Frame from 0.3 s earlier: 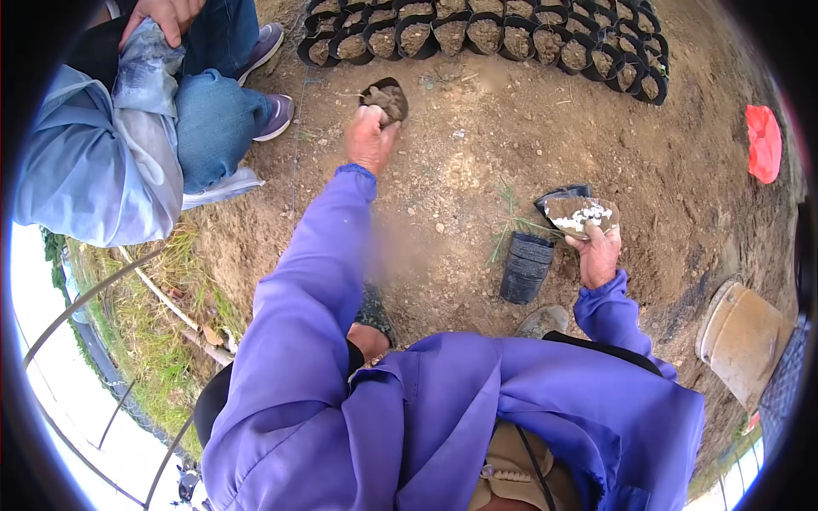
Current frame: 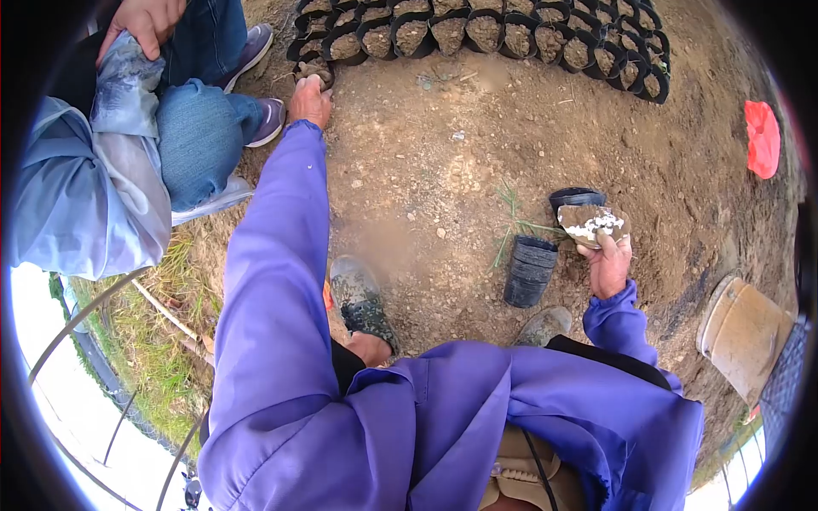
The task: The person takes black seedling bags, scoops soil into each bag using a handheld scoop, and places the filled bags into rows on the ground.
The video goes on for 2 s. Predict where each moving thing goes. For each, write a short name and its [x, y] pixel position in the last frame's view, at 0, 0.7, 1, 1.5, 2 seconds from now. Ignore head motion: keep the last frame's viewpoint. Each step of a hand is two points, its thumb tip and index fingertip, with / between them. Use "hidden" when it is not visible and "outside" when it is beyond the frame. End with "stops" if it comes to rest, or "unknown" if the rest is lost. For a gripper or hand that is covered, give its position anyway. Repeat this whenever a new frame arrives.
soil-filled black seedling bag: [313, 73] [339, 83] stops
worn scoop with white patches: [592, 225] [643, 251] [636, 252] [619, 256] [623, 275]
green grass stalk: [527, 224] [574, 261] [558, 180] [517, 217] [460, 267]
left hand: [328, 92]/[317, 88] [536, 239]/[541, 232] [538, 211]/[538, 225] [438, 256]/[436, 246] [605, 254]/[615, 242]
right hand: [602, 232]/[608, 214] [649, 259]/[646, 253] [641, 261]/[639, 252] [628, 265]/[627, 253] [636, 282]/[638, 265]

